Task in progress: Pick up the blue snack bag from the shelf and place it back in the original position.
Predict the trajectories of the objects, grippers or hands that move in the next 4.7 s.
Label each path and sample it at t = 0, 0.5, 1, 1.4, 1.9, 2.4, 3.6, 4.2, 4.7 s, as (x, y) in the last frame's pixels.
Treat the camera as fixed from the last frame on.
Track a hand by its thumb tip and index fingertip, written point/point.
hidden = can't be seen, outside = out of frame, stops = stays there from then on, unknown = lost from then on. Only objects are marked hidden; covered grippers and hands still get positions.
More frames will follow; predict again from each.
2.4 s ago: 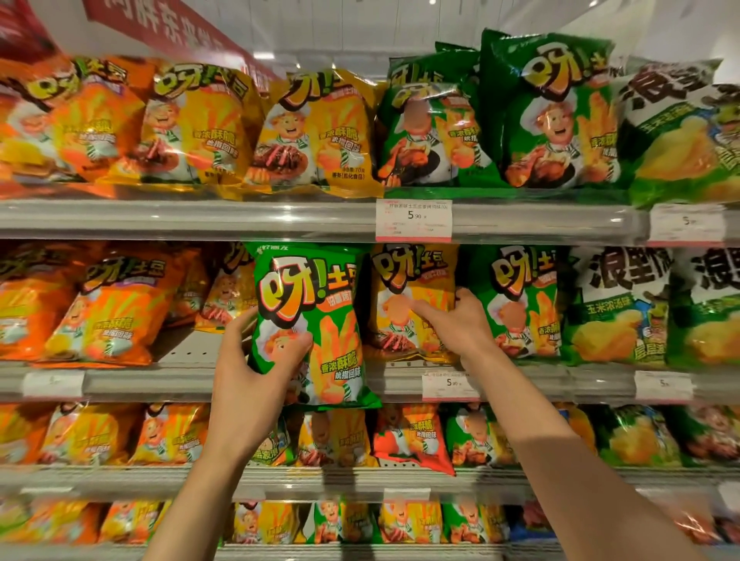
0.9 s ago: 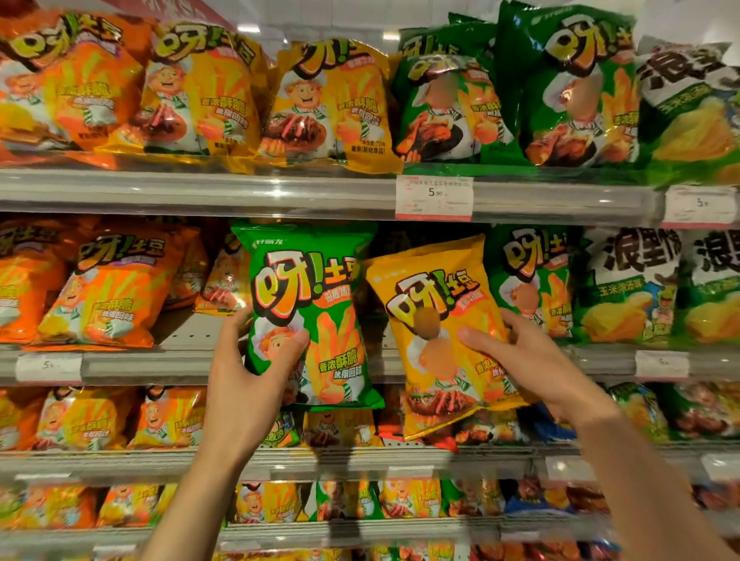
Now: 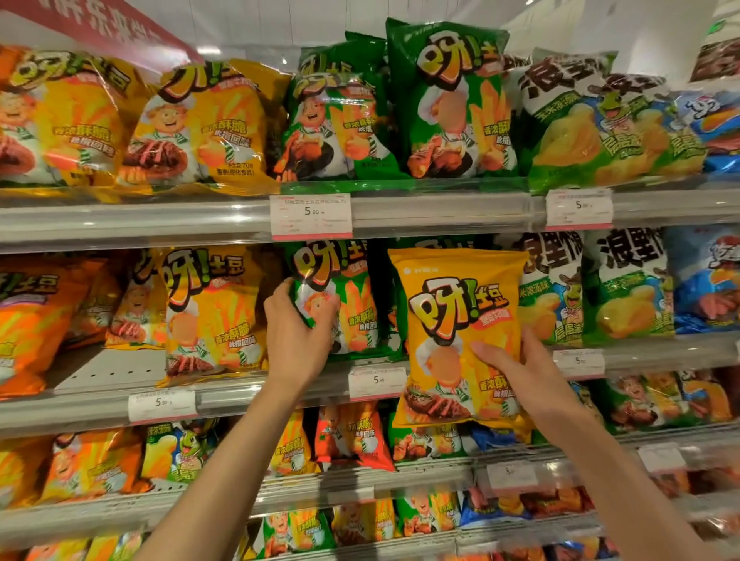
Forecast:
yellow steak-flavor potato stick bag: (459, 338) (447, 336) (370, 375) (249, 405) (112, 388) (100, 350) (124, 320) (141, 314) (150, 314)
left hand: (334, 298)/(293, 279) (347, 306)/(313, 287) (167, 398)/(161, 387) outside outside outside (36, 327)/(23, 272) (89, 315)/(61, 262) (93, 323)/(78, 274)
right hand: (472, 340)/(486, 319) (457, 340)/(473, 322) (359, 389)/(373, 363) (206, 436)/(224, 417) (50, 415)/(93, 368) (30, 356)/(71, 330) (155, 315)/(193, 287) (194, 318)/(251, 274) (180, 328)/(239, 279)

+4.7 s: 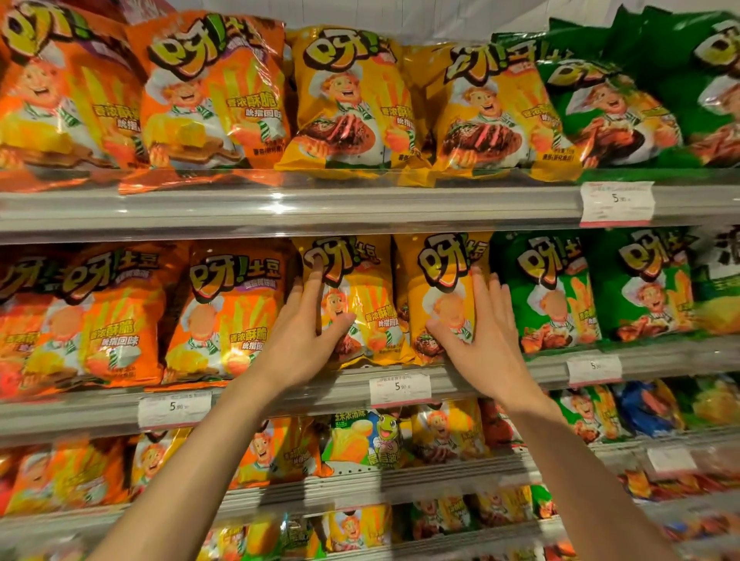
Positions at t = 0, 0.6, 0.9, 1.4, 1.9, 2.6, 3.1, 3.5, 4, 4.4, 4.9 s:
yellow steak-flavor potato stick bag: (356, 301) (343, 293) stops
orange potato stick bag: (64, 474) (64, 474) (64, 474) (64, 474) (64, 474) (64, 474) (60, 470) (57, 470) (23, 477) (0, 504) outside
left hand: (352, 309)/(317, 260) (279, 398)/(276, 386) (245, 469)/(234, 460) outside outside outside (38, 477)/(41, 451) (35, 461)/(38, 442) outside outside outside
right hand: (434, 315)/(479, 267) (444, 424)/(439, 423) (405, 459)/(400, 457) (203, 525)/(201, 527) (48, 531)/(30, 555) (78, 484)/(79, 480) (74, 471)/(118, 444) (90, 460)/(115, 446) (46, 451)/(99, 430) (22, 492)/(90, 462) outside

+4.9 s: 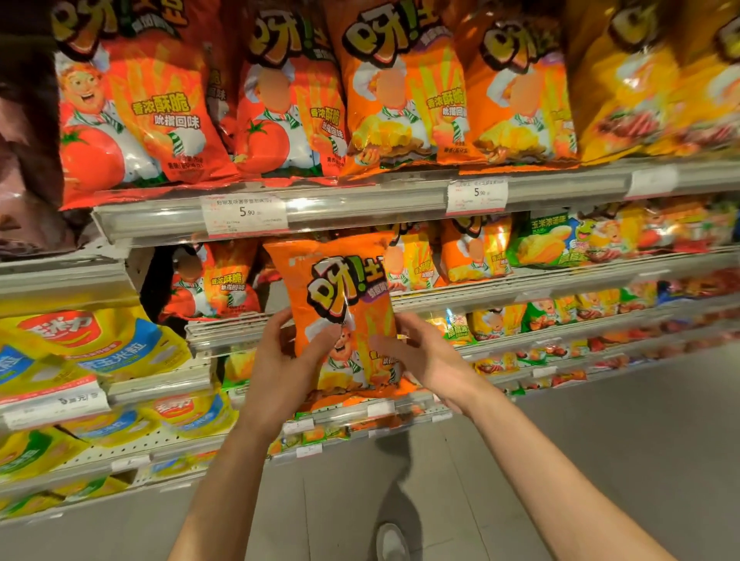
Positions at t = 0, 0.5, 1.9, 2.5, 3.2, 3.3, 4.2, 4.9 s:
orange potato stick bag: (343, 318) (447, 319) outside outside outside outside outside outside
red tomato potato stick bag: (663, 230) (663, 230) (663, 230) (663, 230) (684, 227) (695, 225) (717, 234) (699, 265)
left hand: (337, 328)/(311, 306) (457, 338)/(407, 299) (730, 228)/(711, 225) (705, 225)/(680, 217) (709, 209)/(649, 212) (728, 202)/(666, 222) outside/(679, 209) (730, 278)/(695, 260)
right hand: (367, 335)/(366, 325) (483, 326)/(460, 322) outside outside outside outside outside outside

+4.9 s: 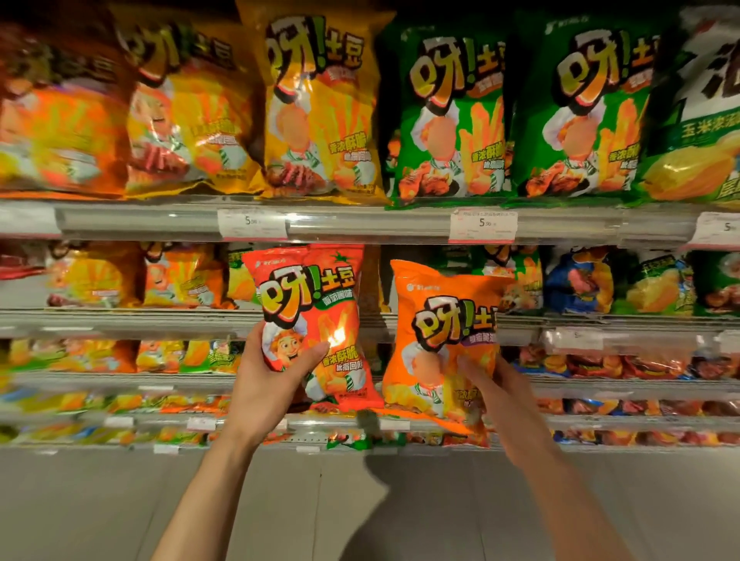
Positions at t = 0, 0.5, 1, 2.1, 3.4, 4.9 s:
orange potato stick bag: (445, 347) (142, 376) outside outside (8, 315) (18, 318)
red tomato potato stick bag: (312, 327) (141, 344) outside (97, 272) stops
yellow potato stick bag: (92, 275) (92, 275) (92, 275) (92, 275) (113, 272) (110, 271)
left hand: (323, 349)/(301, 321) (32, 388)/(20, 357) outside outside (53, 266)/(44, 240) (43, 246)/(46, 243)
right hand: (464, 357)/(456, 352) (229, 374)/(242, 363) (47, 340)/(75, 338) (34, 322)/(60, 319) (103, 332)/(114, 330) (115, 331)/(131, 327)

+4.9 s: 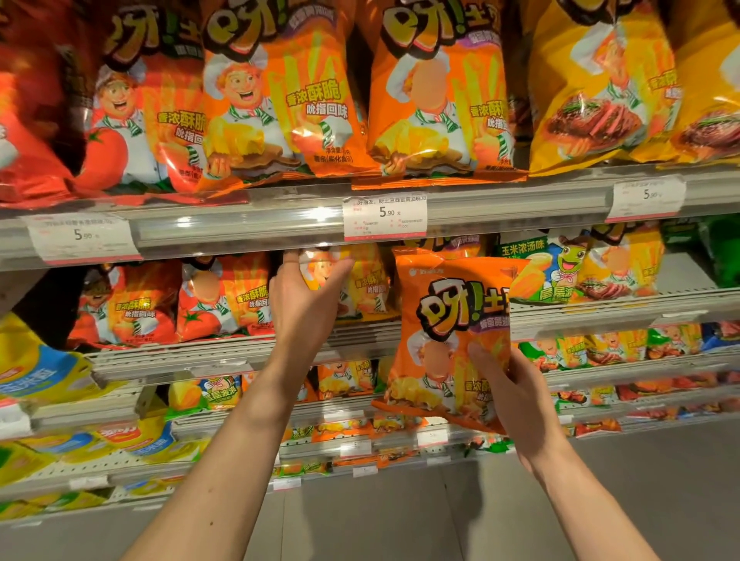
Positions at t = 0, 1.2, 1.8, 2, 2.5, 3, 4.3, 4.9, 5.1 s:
orange potato stick bag: (451, 338) (353, 302) (338, 283) (336, 284) stops
yellow potato stick bag: (347, 283) (234, 315) (239, 318) (242, 321) (231, 329) (241, 354) (465, 313) (457, 321) (474, 343)
left hand: (350, 254)/(321, 253) (213, 311)/(150, 280) (220, 315)/(159, 283) (223, 322)/(169, 290) (209, 338)/(161, 306) (207, 405)/(179, 364) (573, 376)/(456, 320) (554, 361)/(473, 328) (593, 372)/(494, 352)
right hand: (474, 345)/(461, 340) (354, 305)/(377, 289) (328, 272)/(359, 278) (337, 286)/(359, 284) (346, 296)/(351, 294) (430, 387)/(427, 388) outside (681, 330)/(666, 338) (663, 313)/(652, 319)

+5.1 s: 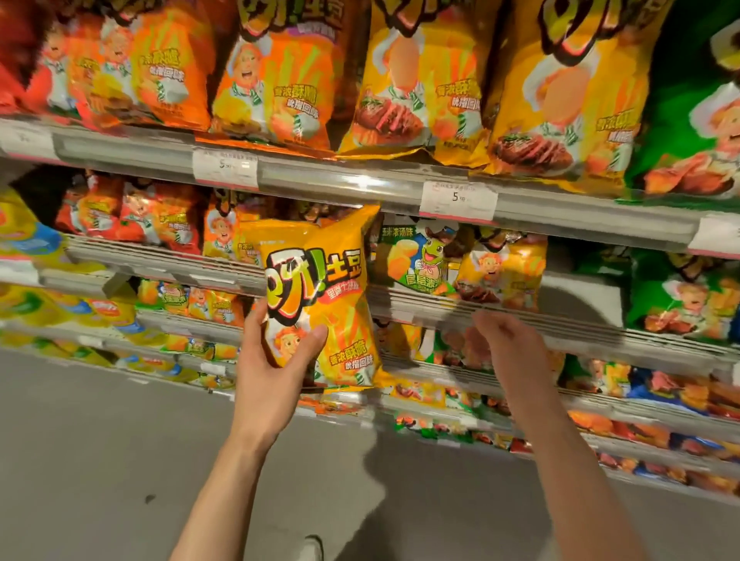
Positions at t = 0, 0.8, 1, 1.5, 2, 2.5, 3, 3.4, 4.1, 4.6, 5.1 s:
yellow potato stick bag: (318, 301) (321, 276) (319, 276) (317, 283) (398, 276) (407, 255) (402, 256) (399, 255) (393, 255) stops
green and white corn chip bag: (416, 254) (413, 255) (412, 252) (435, 275) (524, 303) (516, 302) (508, 299) (499, 300) (496, 306) (540, 366) (723, 430)
left hand: (326, 327)/(281, 297) (327, 291)/(290, 265) (323, 292)/(283, 265) (318, 303)/(285, 275) (399, 278)/(363, 245) (412, 241)/(368, 218) (408, 248)/(369, 220) (405, 246)/(368, 222) (386, 259)/(363, 241) (394, 312)/(392, 297) (530, 349)/(520, 333)
right hand: (477, 317)/(468, 321) (413, 246)/(430, 248) (425, 240)/(439, 229) (443, 270)/(446, 261) (532, 313)/(532, 298) (527, 301)/(530, 301) (519, 297)/(517, 296) (511, 301)/(510, 298) (509, 318)/(508, 302) (534, 387)/(544, 374) (726, 459)/(720, 441)

